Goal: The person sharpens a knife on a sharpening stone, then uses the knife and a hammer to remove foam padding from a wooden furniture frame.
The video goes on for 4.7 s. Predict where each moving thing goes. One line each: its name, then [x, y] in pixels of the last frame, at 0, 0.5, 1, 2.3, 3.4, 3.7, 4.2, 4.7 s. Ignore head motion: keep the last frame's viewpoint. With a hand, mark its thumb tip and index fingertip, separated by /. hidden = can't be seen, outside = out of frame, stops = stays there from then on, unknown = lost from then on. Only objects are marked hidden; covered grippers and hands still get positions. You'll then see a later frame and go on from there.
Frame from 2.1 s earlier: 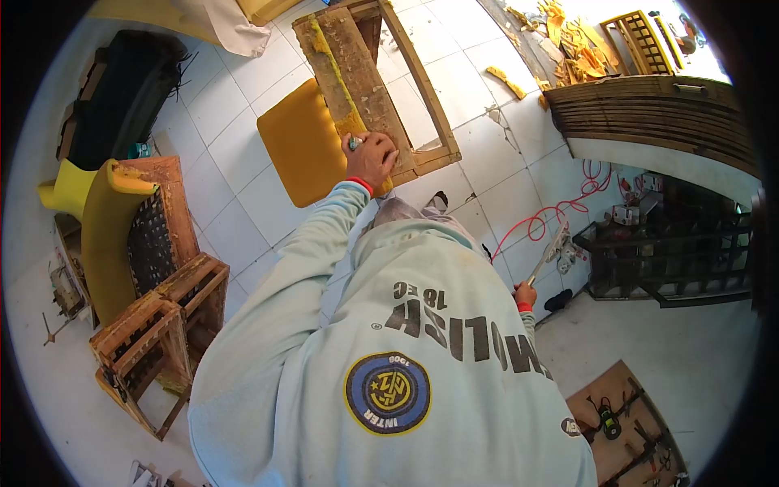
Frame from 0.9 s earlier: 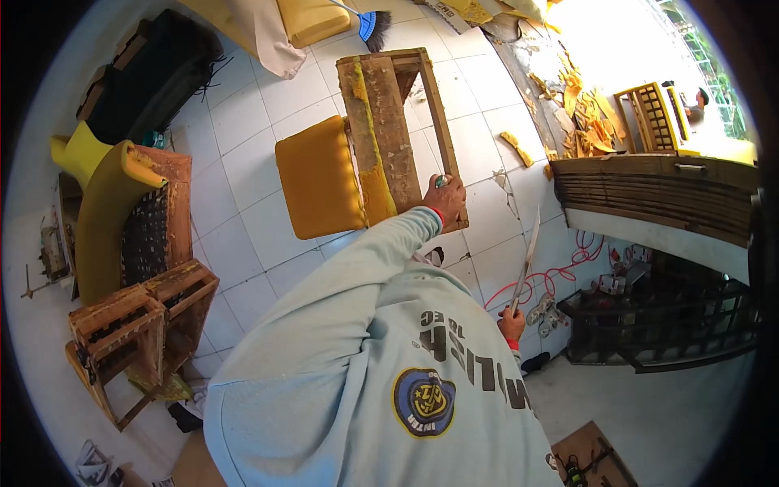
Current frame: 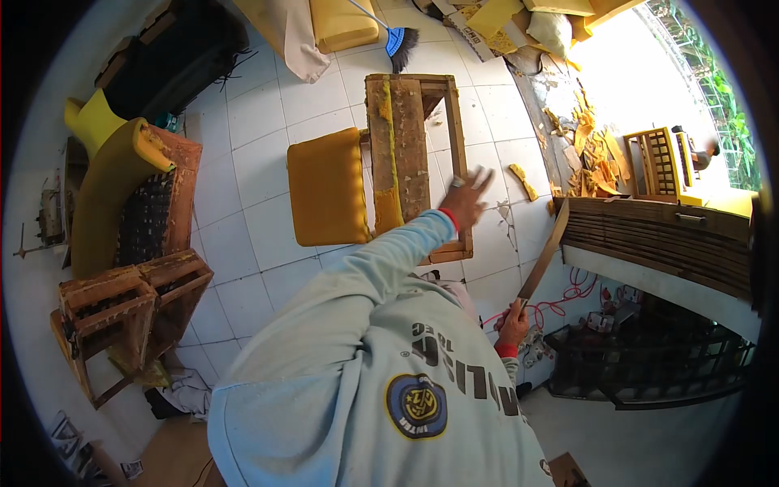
long steel knife: [543, 261] [448, 145] [430, 133] [422, 137] [529, 154] [442, 166] [363, 268] [408, 292]
left hand: [485, 201]/[489, 168] [409, 169]/[375, 145] [388, 112]/[374, 106] [383, 101]/[381, 102] [433, 99]/[427, 89] [362, 135]/[368, 126] [296, 329]/[296, 309] [386, 379]/[388, 372]
right hand: [515, 302]/[510, 306] [477, 192]/[479, 176] [458, 175]/[457, 159] [449, 182]/[450, 164] [526, 211]/[531, 200] [498, 221]/[494, 208] [440, 257]/[424, 259] [411, 299]/[400, 295]

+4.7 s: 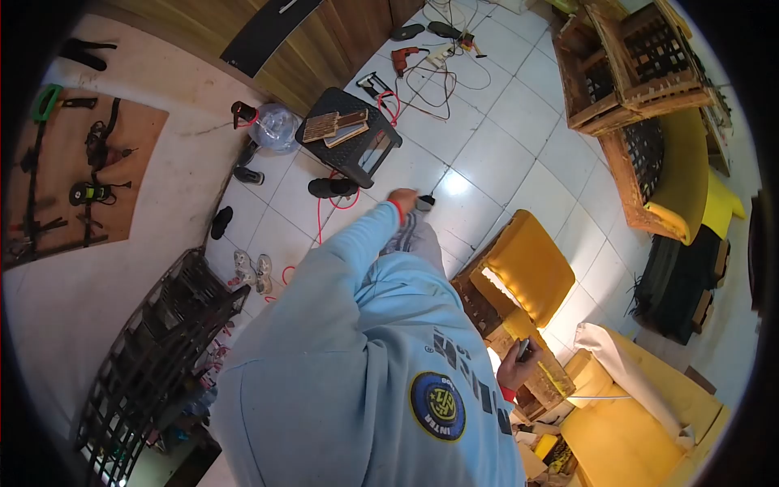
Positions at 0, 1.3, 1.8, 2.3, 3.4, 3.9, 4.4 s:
long steel knife: [526, 348] [501, 263] [534, 272] [588, 362] [554, 345] [552, 375] [521, 351]
grey sharpening stone in wooden holder: [347, 133] [356, 124] [397, 140] [539, 302] [566, 309] [582, 334] [603, 330]
left hand: [421, 193]/[418, 195] [353, 134]/[350, 117] [391, 130]/[380, 125] [528, 275]/[533, 281] [587, 287]/[560, 307] [598, 305]/[574, 328] [610, 307]/[588, 330]
right hand: [518, 342]/[527, 339] [470, 310]/[481, 316] [476, 303]/[482, 307] [525, 356]/[547, 358] [498, 358]/[511, 365] [491, 383]/[504, 389] [478, 385]/[493, 387]

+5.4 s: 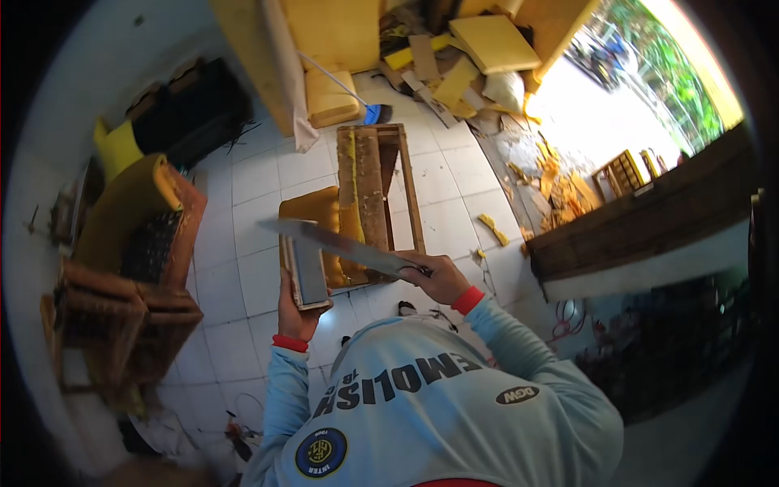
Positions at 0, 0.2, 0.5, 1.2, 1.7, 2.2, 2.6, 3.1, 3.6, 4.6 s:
long steel knife: [353, 250] [357, 275] [359, 278] [361, 267] [366, 282] [368, 243] [363, 238] [370, 271] [363, 265] [344, 264]
grey sharpening stone in wooden holder: [307, 268] [302, 255] [297, 247] [305, 250] [310, 256] [331, 267] [333, 270] [304, 251] [346, 267] [330, 267]
left hand: [277, 270]/[308, 264] [276, 264]/[306, 260] [277, 255]/[309, 252] [278, 256]/[309, 253] [285, 261]/[317, 260] [295, 264]/[330, 265] [296, 268]/[330, 270] [279, 259]/[316, 255] [316, 269]/[349, 271] [310, 273]/[343, 273]
right hand: [406, 278]/[398, 258] [417, 291]/[409, 271] [421, 295]/[412, 275] [418, 294]/[410, 275] [421, 299]/[414, 281] [416, 286]/[410, 267] [418, 285]/[413, 266] [430, 297]/[423, 280] [415, 289]/[413, 278] [399, 290]/[407, 290]

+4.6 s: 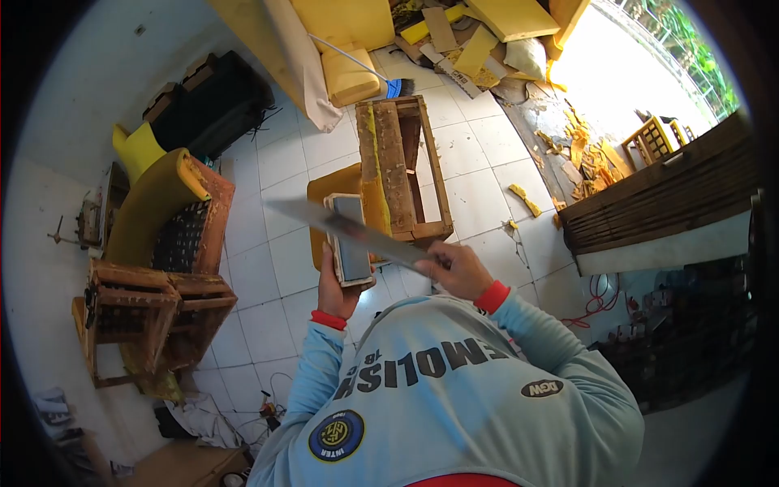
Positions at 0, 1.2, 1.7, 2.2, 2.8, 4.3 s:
long steel knife: [362, 236] [358, 166] [367, 156] [368, 259] [397, 206] [378, 206]
grey sharpening stone in wooden holder: [349, 240] [379, 254] [389, 258] [325, 229] [319, 235] [307, 234]
left hand: [329, 247]/[363, 246] [342, 257]/[372, 253] [352, 259]/[378, 257] [294, 243]/[332, 235] [292, 242]/[331, 237] [282, 244]/[320, 234]
right hand: [419, 260]/[428, 261] [417, 210]/[430, 218] [423, 205]/[431, 206] [452, 241]/[428, 240] [470, 214]/[449, 211] [465, 202]/[438, 198]

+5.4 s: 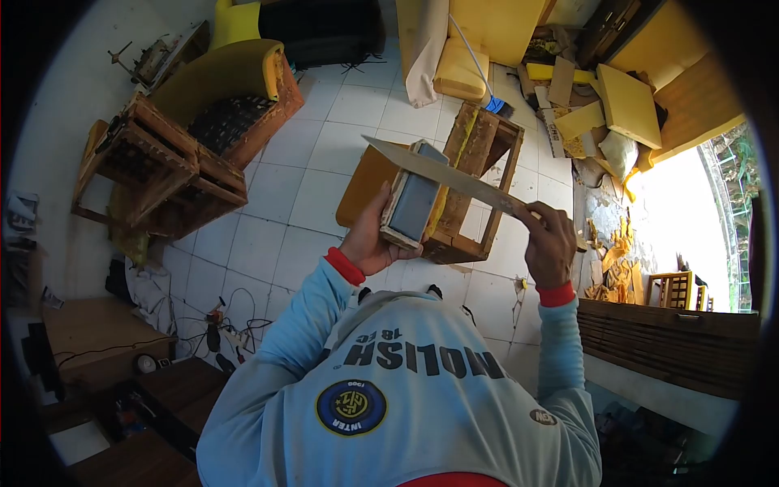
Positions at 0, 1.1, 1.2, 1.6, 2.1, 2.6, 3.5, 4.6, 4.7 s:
long steel knife: [460, 181] [421, 195] [411, 174] [365, 202] [271, 332] [293, 378] [246, 344] [261, 409] [265, 396]
grey sharpening stone in wooden holder: [415, 198] [382, 223] [396, 230] [395, 270] [285, 381] [251, 401] [240, 392] [236, 394] [234, 400]
left hand: [388, 186]/[425, 204] [355, 224]/[387, 224] [359, 232]/[391, 230] [366, 281]/[388, 276] [273, 394]/[287, 377] [249, 412]/[256, 396] [234, 403]/[245, 387] [233, 406]/[242, 391] [232, 410]/[240, 397]
right hand: [519, 229]/[505, 216] [477, 228]/[464, 208] [473, 217]/[460, 196] [421, 222]/[406, 205] [318, 346]/[302, 330] [319, 372]/[302, 364] [289, 334]/[265, 345] [291, 406]/[269, 405] [305, 404]/[285, 396]

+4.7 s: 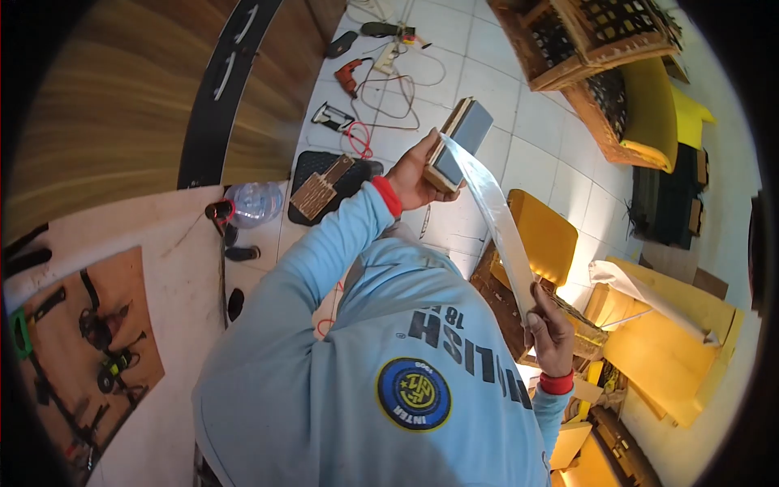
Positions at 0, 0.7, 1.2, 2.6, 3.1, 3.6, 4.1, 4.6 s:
long steel knife: [503, 229] [534, 243] [533, 274] [564, 337] [575, 366] [542, 325] [540, 300] [540, 292]
grey sharpening stone in wooden holder: [459, 145] [372, 198] [341, 208] hidden hidden hidden [406, 243] [406, 243]
left hand: [436, 132]/[464, 157] [362, 187]/[373, 196] [320, 205]/[331, 210] [596, 295]/[594, 291] [599, 297]/[590, 291] [570, 191]/[567, 179] [599, 202]/[596, 199] [607, 178]/[607, 182]
right hand: [530, 315]/[533, 286] [535, 278]/[544, 260] [529, 312]/[539, 296] [539, 375]/[552, 367] [551, 368]/[554, 371] [533, 306]/[528, 318] [541, 269]/[532, 282] [542, 260]/[532, 273]

